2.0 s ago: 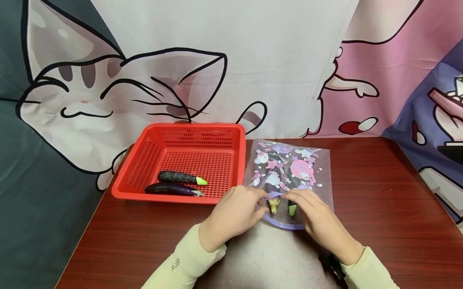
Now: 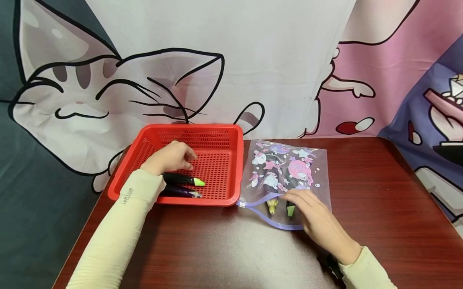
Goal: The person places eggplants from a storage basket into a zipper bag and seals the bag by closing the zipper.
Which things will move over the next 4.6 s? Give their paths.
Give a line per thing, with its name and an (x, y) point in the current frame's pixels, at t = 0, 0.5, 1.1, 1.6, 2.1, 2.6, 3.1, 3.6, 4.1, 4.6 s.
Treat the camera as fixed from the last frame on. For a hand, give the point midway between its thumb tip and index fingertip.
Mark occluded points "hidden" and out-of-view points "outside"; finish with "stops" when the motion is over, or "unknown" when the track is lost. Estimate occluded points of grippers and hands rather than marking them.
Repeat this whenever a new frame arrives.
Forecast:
dark eggplant with bright green stem: (179, 180) (179, 180) (179, 180) (179, 179) (179, 179) (179, 176) (180, 171) (181, 168) (185, 166) (188, 171)
left hand: (194, 163) (182, 170) (172, 177) (164, 176) (163, 178) (164, 177) (165, 174) (166, 171) (168, 171) (172, 178)

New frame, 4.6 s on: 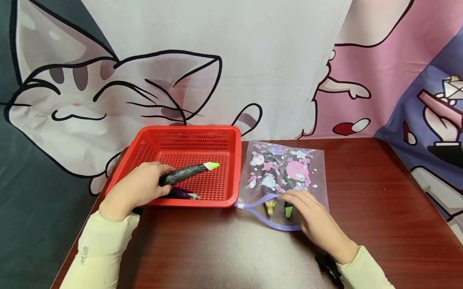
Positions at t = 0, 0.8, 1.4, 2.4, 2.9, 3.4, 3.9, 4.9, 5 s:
dark eggplant with bright green stem: (187, 173) (196, 181) (203, 191) (223, 213) (234, 221) (246, 223) (258, 223) (277, 222) (279, 221)
left hand: (171, 180) (181, 190) (188, 201) (207, 222) (218, 232) (229, 236) (240, 241) (260, 243) (262, 242)

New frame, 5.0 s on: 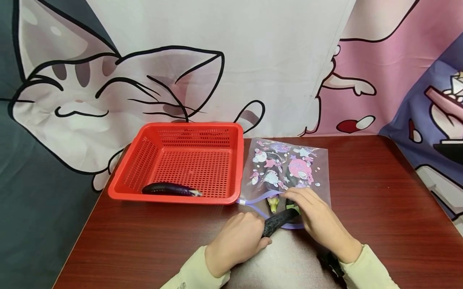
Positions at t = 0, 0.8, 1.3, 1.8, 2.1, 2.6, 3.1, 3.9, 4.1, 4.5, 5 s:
dark eggplant with bright green stem: (281, 219) (291, 213) (296, 211) (301, 207) (303, 204) (306, 201) (305, 196) (303, 188) stops
left hand: (264, 240) (277, 232) (282, 225) (289, 220) (291, 218) (294, 216) (297, 211) (293, 208) (291, 209) (287, 209) (281, 216)

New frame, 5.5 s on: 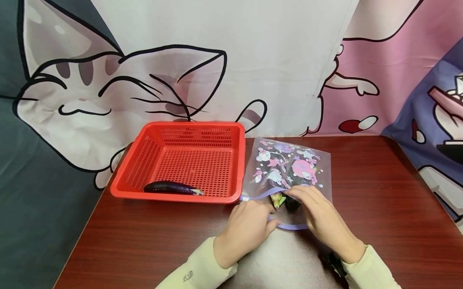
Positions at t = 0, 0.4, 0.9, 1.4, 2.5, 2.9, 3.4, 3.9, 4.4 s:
left hand: (275, 220) (255, 209) (237, 197) (217, 180) (200, 177) (198, 182) (193, 190) stops

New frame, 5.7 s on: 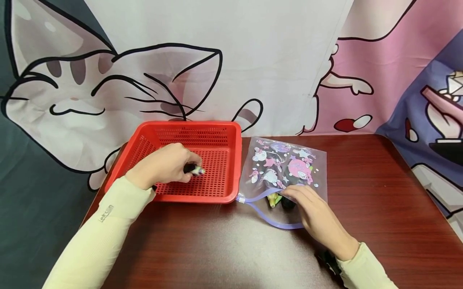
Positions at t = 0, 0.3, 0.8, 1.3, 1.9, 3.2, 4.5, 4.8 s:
smooth purple eggplant with pale stem: (179, 169) (181, 167) (191, 169) (201, 168) (203, 177) (227, 211) (273, 223) (279, 222)
left hand: (194, 175) (193, 173) (197, 177) (193, 179) (193, 193) (205, 233) (257, 242) (263, 241)

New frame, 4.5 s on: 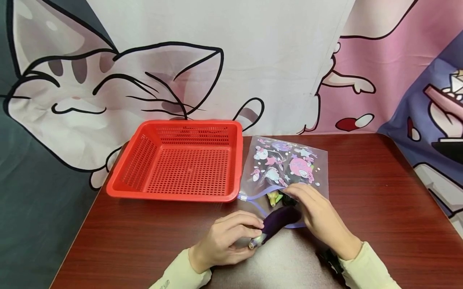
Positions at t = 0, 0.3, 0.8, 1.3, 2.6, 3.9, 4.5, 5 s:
smooth purple eggplant with pale stem: (275, 222) (281, 221) (290, 216) (294, 210) (300, 201) (308, 189) (311, 185) (312, 181)
left hand: (259, 241) (264, 240) (274, 238) (277, 232) (278, 222) (287, 211) (286, 210) (289, 207)

